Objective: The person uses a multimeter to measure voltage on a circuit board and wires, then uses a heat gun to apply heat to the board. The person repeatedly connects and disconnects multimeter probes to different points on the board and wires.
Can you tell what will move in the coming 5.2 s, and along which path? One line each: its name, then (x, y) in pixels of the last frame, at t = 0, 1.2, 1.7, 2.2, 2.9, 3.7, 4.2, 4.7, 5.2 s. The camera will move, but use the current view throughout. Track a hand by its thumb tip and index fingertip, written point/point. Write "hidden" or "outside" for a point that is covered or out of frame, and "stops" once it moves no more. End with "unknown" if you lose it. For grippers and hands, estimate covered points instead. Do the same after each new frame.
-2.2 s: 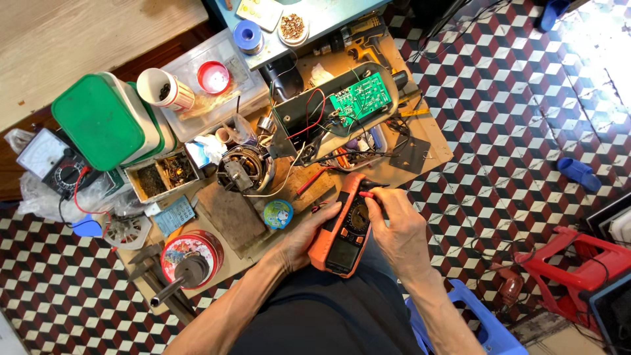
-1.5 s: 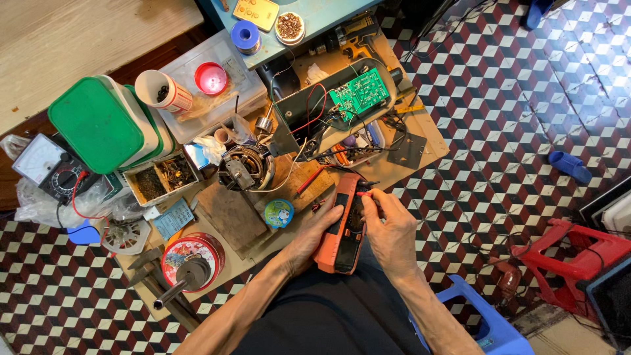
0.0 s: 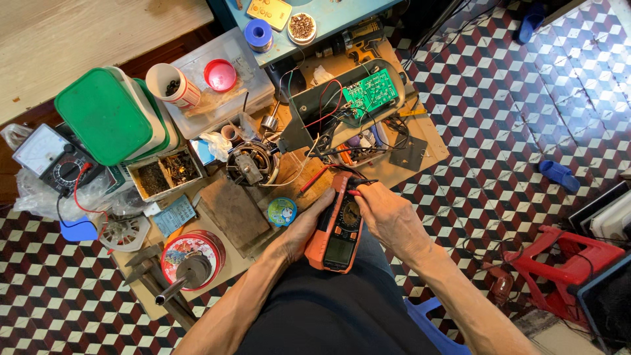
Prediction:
orange digital multimeter: (339, 224) (337, 229) (337, 226) (339, 228) (344, 228) (320, 231) (317, 244) (293, 252) (279, 256)
red test lead: (355, 192) (357, 202) (354, 195) (358, 199) (362, 199) (339, 199) (304, 205) (284, 220) (271, 221)
left hand: (330, 191)/(349, 203) (339, 198)/(342, 181) (330, 195)/(348, 185) (337, 197)/(352, 188) (343, 197)/(353, 183) (309, 197)/(335, 205) (299, 212)/(321, 211) (280, 230)/(289, 214) (268, 232)/(283, 218)
right hand: (357, 201)/(358, 191) (359, 206)/(364, 203) (355, 201)/(360, 191) (362, 207)/(365, 198) (364, 208)/(371, 203) (348, 210)/(349, 198) (309, 214)/(303, 205) (286, 225)/(282, 212) (284, 230)/(270, 217)

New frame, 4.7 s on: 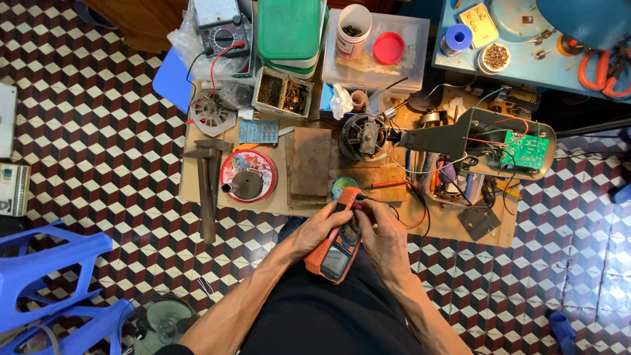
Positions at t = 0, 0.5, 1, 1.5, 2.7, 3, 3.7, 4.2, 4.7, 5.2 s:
orange digital multimeter: (339, 238) (326, 232) (322, 225) (322, 226) (325, 227) (328, 233) (320, 234) (308, 228) (345, 247) (431, 277)
red test lead: (358, 207) (348, 200) (344, 195) (348, 199) (352, 204) (355, 212) (348, 218) (336, 214) (366, 264) (437, 287)
left hand: (347, 213)/(354, 204) (336, 206)/(347, 203) (334, 201)/(345, 198) (334, 203)/(341, 204) (340, 219)/(344, 193) (343, 226)/(345, 197) (334, 230)/(340, 197) (321, 228)/(327, 201) (342, 258)/(361, 221) (423, 289)/(442, 247)
right hand: (356, 212)/(362, 199) (352, 215)/(352, 197) (345, 205)/(348, 192) (351, 208)/(357, 197) (350, 209)/(355, 206) (352, 217)/(360, 213) (349, 224)/(351, 219) (331, 215)/(328, 222) (356, 265)/(359, 261) (427, 293)/(434, 291)

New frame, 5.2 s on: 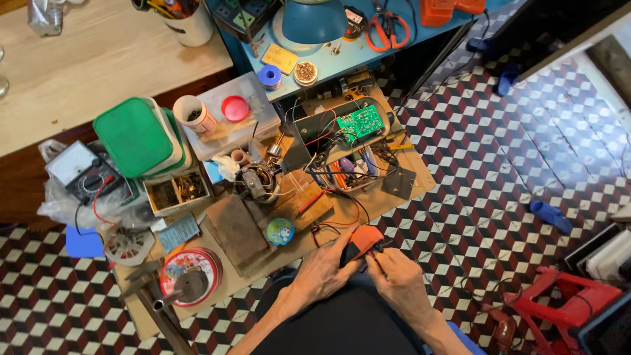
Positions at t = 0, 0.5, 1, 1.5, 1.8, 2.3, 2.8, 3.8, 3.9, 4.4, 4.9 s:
orange digital multimeter: (358, 248) (345, 227) (328, 221) (321, 220) (308, 214) (295, 201) (289, 193) stops
red test lead: (374, 252) (383, 215) (362, 195) (357, 194) (362, 194) (366, 190) (352, 190) (345, 195) stops
left hand: (360, 262)/(354, 219) (345, 228)/(327, 210) (319, 211)/(313, 203) (315, 206)/(308, 198) (305, 197)/(296, 187) (291, 176)/(279, 174) (343, 191)/(347, 186) (335, 196)/(341, 199) (334, 196)/(341, 200) (341, 201)/(341, 195) (342, 203)/(337, 200)
right hand: (371, 263)/(373, 257) (393, 219)/(380, 218) (369, 195)/(358, 192) (365, 190)/(355, 187) (369, 193)/(361, 190) (375, 192)/(368, 187) (364, 191)/(357, 189) (352, 199)/(346, 191) (351, 198)/(347, 187) (356, 195)/(349, 189) (355, 193)/(349, 192)

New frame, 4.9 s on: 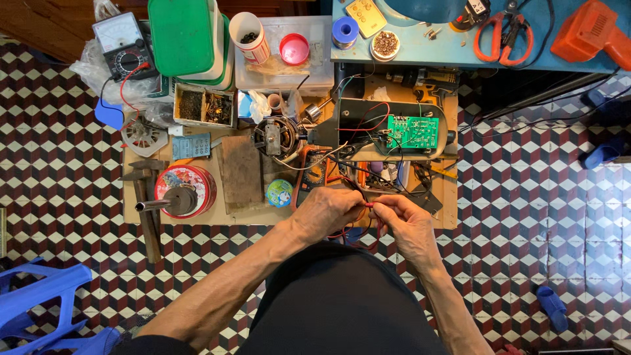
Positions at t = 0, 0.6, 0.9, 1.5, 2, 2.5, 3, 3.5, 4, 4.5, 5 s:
red test lead: (370, 205) (372, 205) (373, 203) (371, 201) (368, 199) (366, 199) (364, 199) (372, 194) (366, 203) (356, 234) (362, 225)
left hand: (360, 210)/(356, 205) (357, 208)/(355, 203) (352, 205)/(354, 203) (360, 208)/(362, 200) (357, 204)/(359, 207) (354, 206)/(354, 202) (352, 206)/(348, 201) (360, 202)/(361, 197) (355, 208)/(355, 213) (344, 235)/(350, 241) (352, 232)/(354, 236)
right hand: (379, 207)/(373, 202) (382, 201)/(375, 203) (384, 199)/(377, 202) (381, 200)/(373, 193) (379, 201)/(372, 192) (374, 205)/(373, 192) (372, 203)/(370, 198) (383, 197)/(377, 188) (376, 208)/(370, 196) (370, 235)/(361, 230) (376, 228)/(368, 221)

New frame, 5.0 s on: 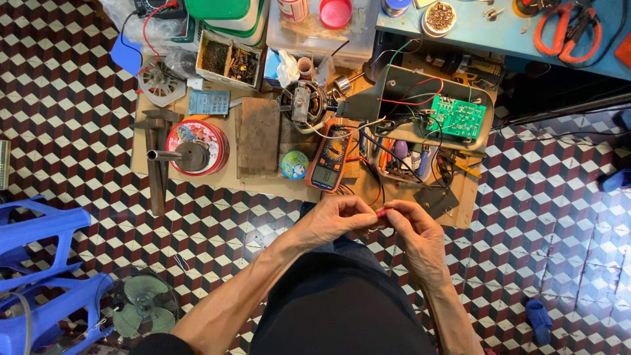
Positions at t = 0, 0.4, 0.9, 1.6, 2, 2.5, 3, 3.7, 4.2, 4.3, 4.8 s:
orange digital multimeter: (331, 159) (331, 159) (331, 159) (330, 157) (335, 160) (356, 209) (355, 219) (351, 235) (353, 235) (356, 235) (360, 225)
red test lead: (382, 212) (381, 212) (380, 209) (374, 188) (384, 188) (375, 180) (373, 189) (368, 211) (368, 214) (370, 214) (376, 210)
left hand: (371, 217)/(371, 222) (373, 217)/(372, 217) (372, 215)/(371, 207) (334, 160)/(313, 140) (348, 152)/(326, 153) (359, 202)/(355, 194) (362, 218)/(349, 194) (359, 240)/(349, 210) (357, 240)/(349, 206) (361, 240)/(353, 206) (365, 234)/(354, 206)
right hand: (395, 217)/(388, 209) (392, 216)/(386, 211) (392, 209)/(384, 210) (384, 191)/(379, 189) (393, 191)/(389, 190) (380, 186)/(383, 177) (375, 198)/(379, 191) (369, 219)/(373, 213) (369, 222)/(374, 216) (371, 223)/(376, 218) (377, 220)/(382, 213)

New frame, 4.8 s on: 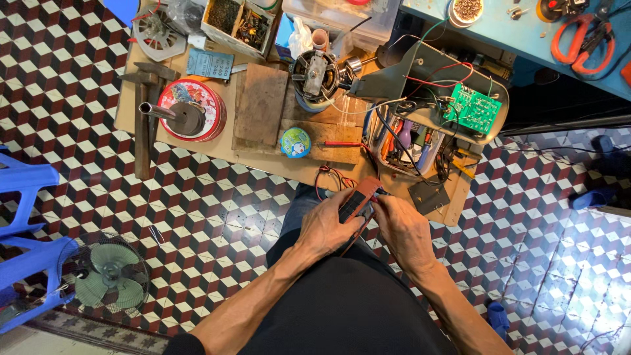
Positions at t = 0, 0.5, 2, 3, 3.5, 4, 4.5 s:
orange digital multimeter: (356, 212) (354, 215) (354, 215) (352, 213) (348, 213) (253, 144) (265, 129)
red test lead: (375, 198) (373, 195) (367, 193) (365, 190) (361, 189) (346, 184) (337, 184)
left hand: (361, 220)/(352, 192) (361, 216)/(347, 188) (360, 216)/(344, 191) (358, 212)/(342, 189) (354, 212)/(340, 188) (271, 152)/(284, 119) (271, 132)/(279, 131)
right hand: (374, 208)/(380, 202) (378, 209)/(385, 195) (370, 202)/(375, 194) (369, 202)/(372, 193) (366, 199)/(368, 192) (364, 191)/(364, 189) (343, 193)/(346, 188)

